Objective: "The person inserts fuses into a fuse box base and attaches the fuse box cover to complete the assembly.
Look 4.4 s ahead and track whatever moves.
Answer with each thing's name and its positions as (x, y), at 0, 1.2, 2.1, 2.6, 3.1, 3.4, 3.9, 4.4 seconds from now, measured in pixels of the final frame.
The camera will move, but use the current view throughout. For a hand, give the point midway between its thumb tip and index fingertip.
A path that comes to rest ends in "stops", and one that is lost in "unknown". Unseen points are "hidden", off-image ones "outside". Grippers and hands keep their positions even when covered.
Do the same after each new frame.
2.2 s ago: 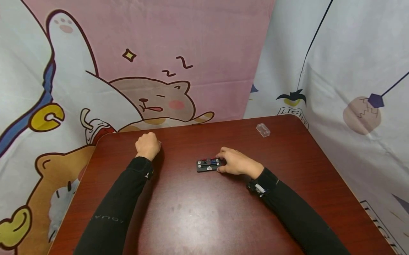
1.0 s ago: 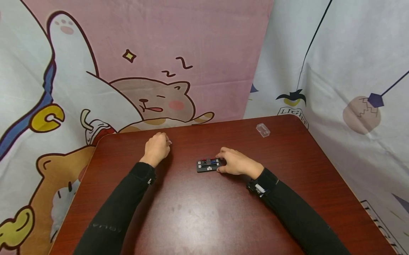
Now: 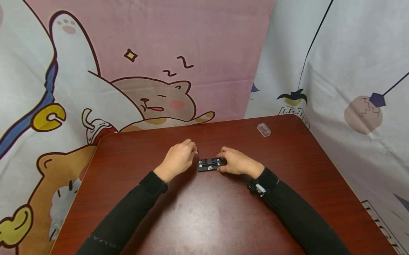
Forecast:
small fuse: (196, 152) (206, 160) hidden hidden hidden hidden (209, 161) (209, 161)
left hand: (194, 154) (204, 163) (204, 164) (204, 164) (204, 165) (204, 164) (203, 163) (200, 165)

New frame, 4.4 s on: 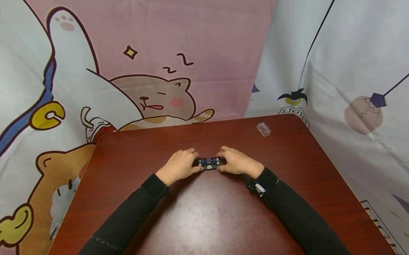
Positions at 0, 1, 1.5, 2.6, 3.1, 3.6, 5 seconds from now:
clear plastic fuse box cover: (264, 130) (264, 130) (264, 130) (263, 129) (263, 129) (263, 129) (213, 151)
right hand: (216, 164) (216, 165) (217, 165) (266, 128) (267, 132) (267, 132) (219, 153)

